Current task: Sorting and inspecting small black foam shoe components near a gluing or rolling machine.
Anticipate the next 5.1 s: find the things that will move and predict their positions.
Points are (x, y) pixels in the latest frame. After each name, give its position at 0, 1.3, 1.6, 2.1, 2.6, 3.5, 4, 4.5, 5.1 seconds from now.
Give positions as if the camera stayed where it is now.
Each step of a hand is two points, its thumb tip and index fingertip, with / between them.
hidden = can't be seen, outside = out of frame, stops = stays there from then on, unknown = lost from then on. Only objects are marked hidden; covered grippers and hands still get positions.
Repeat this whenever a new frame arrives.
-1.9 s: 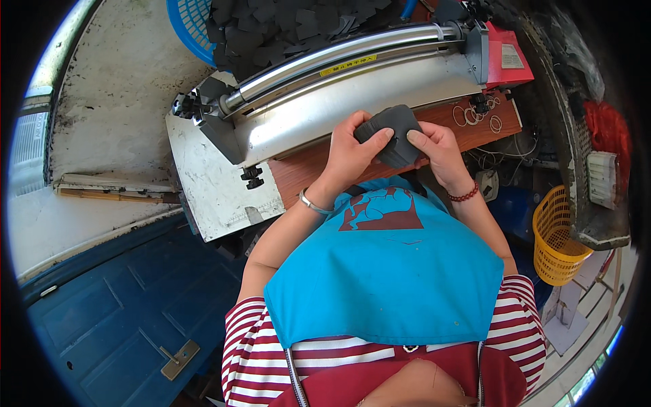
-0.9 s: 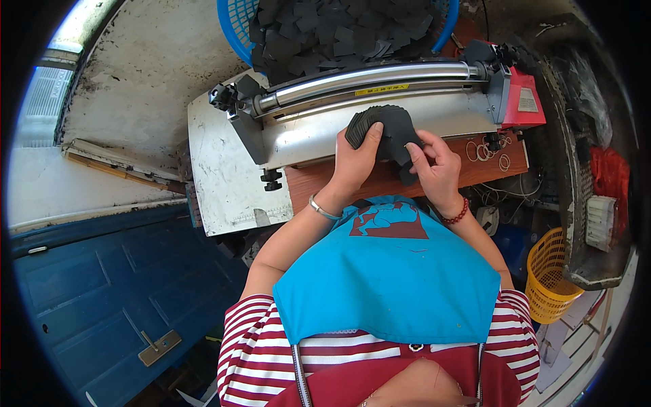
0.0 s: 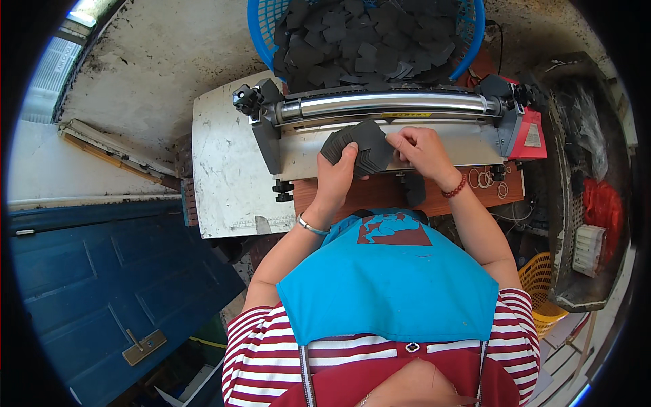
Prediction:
right hand: (392, 136)/(399, 149) (396, 123)/(405, 142) (391, 142)/(400, 157) (387, 139)/(397, 153) (387, 133)/(398, 152) (406, 138)/(414, 154) (401, 141)/(414, 155) (391, 147)/(402, 161) (388, 148)/(398, 163)

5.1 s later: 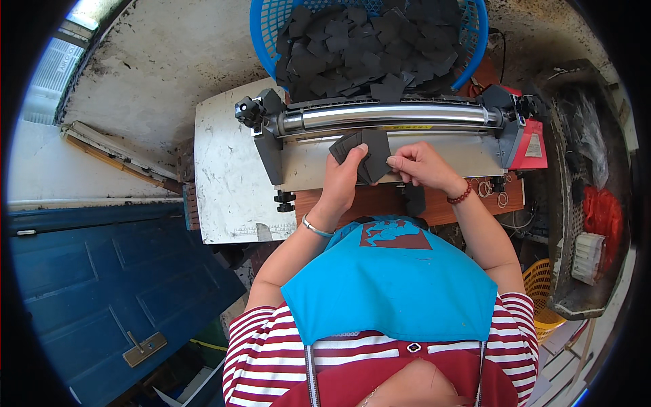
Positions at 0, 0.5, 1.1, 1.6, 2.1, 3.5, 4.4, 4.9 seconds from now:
stack of black foam pieces: (358, 153) (348, 154) (355, 154) (352, 157) (346, 167) (317, 190) (359, 162) (347, 158)
single black foam piece: hidden hidden hidden (361, 204) (361, 204) (373, 194) hidden hidden
left hand: (364, 148)/(372, 143) (358, 148)/(365, 144) (359, 148)/(363, 144) (354, 149)/(359, 144) (353, 161)/(360, 154) (323, 181)/(327, 172) (357, 157)/(368, 156) (342, 155)/(355, 154)
right hand: (389, 160)/(399, 175) (398, 163)/(408, 176) (390, 157)/(397, 170) (385, 162)/(389, 169) (393, 142)/(401, 157) (392, 201)/(385, 192) (385, 165)/(385, 170) (398, 157)/(407, 174)

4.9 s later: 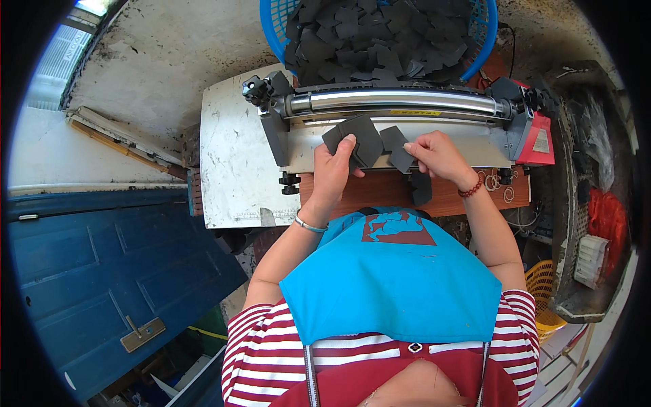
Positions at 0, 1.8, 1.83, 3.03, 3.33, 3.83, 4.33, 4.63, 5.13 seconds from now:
stack of black foam pieces: (354, 140) (359, 139) (359, 138) (354, 142) (368, 139) (383, 140) (383, 142) (370, 140) (372, 138)
left hand: (349, 136)/(362, 137) (353, 132)/(369, 136) (351, 132)/(368, 136) (353, 129)/(368, 127) (370, 131)/(382, 131) (363, 134)/(373, 144) (360, 137)/(371, 146) (345, 133)/(355, 139) (354, 135)/(364, 141)
right hand: (405, 142)/(415, 160) (387, 141)/(390, 156) (387, 142)/(391, 157) (400, 137)/(412, 152) (383, 142)/(390, 157) (396, 136)/(400, 154) (396, 138)/(400, 157) (401, 142)/(409, 161) (394, 137)/(398, 153)

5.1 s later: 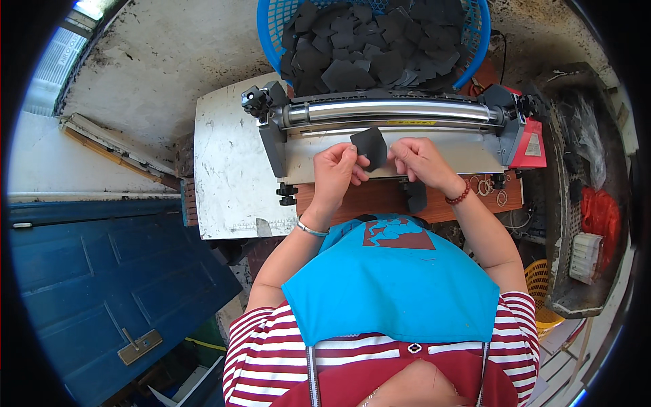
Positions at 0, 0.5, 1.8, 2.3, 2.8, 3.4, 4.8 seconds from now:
stack of black foam pieces: (369, 149) (387, 152) hidden hidden hidden hidden hidden
stack of black foam pieces: (416, 197) (416, 197) (411, 195) (410, 196) (428, 206) (438, 190) (389, 159)
left hand: (352, 146)/(362, 152) (348, 148)/(362, 147) (413, 219)/(400, 197) (409, 220)/(397, 195) (422, 209)/(422, 209) (433, 190)/(428, 184) (387, 156)/(394, 152)
right hand: (391, 148)/(394, 163) (397, 149)/(406, 165) (414, 205)/(424, 198) (414, 204)/(422, 198) (434, 215)/(434, 206) (441, 198)/(436, 193) (421, 168)/(418, 175)

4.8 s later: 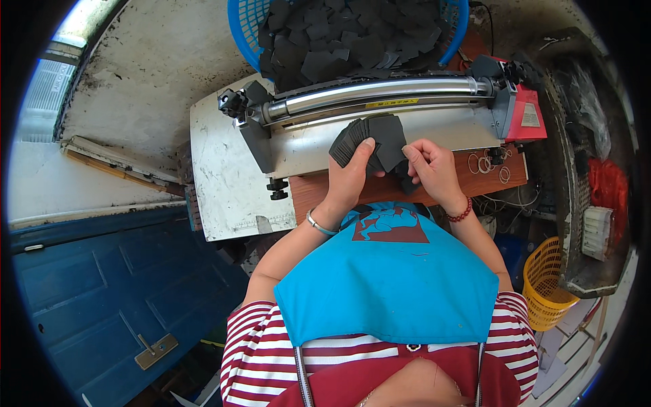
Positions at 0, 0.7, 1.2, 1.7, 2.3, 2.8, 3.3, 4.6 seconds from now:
stack of black foam pieces: (370, 142) (338, 137) (331, 138) stops
left hand: (368, 140)/(376, 134) (335, 135)/(344, 129) (331, 136)/(337, 129) (335, 135)/(343, 128) (326, 134)/(331, 126) (331, 132)/(336, 124) stops
right hand: (406, 148)/(405, 156) (370, 134)/(379, 147) (381, 119)/(392, 133) (370, 135)/(379, 146) (373, 136)/(384, 150) (369, 128)/(381, 143) (373, 120)/(383, 134) (367, 131)/(377, 146)

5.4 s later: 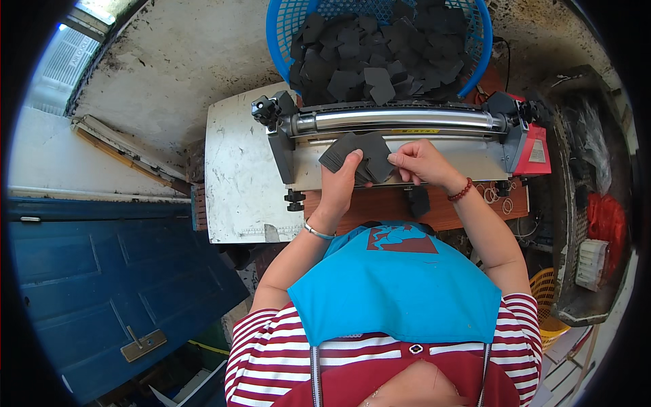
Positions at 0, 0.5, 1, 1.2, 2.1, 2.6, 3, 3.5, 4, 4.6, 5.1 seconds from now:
stack of black foam pieces: (356, 157) (347, 156) (354, 156) (362, 156) (379, 160) (373, 159) (363, 160) (356, 158) stops
left hand: (358, 151)/(362, 147) (350, 152)/(355, 149) (365, 152)/(368, 143) (374, 151)/(377, 146) (376, 153)/(383, 148) (366, 151)/(373, 149) (359, 153)/(364, 150) (352, 150)/(360, 150) (352, 150)/(359, 147) stops
right hand: (390, 156)/(400, 171) (397, 145)/(406, 160) (400, 144)/(411, 160) (388, 149)/(392, 159) (397, 158)/(391, 171) (402, 157)/(405, 174) (400, 141)/(410, 161) (402, 160)/(413, 177) (391, 161)/(397, 173) (393, 162)/(404, 175) (400, 150)/(408, 163)

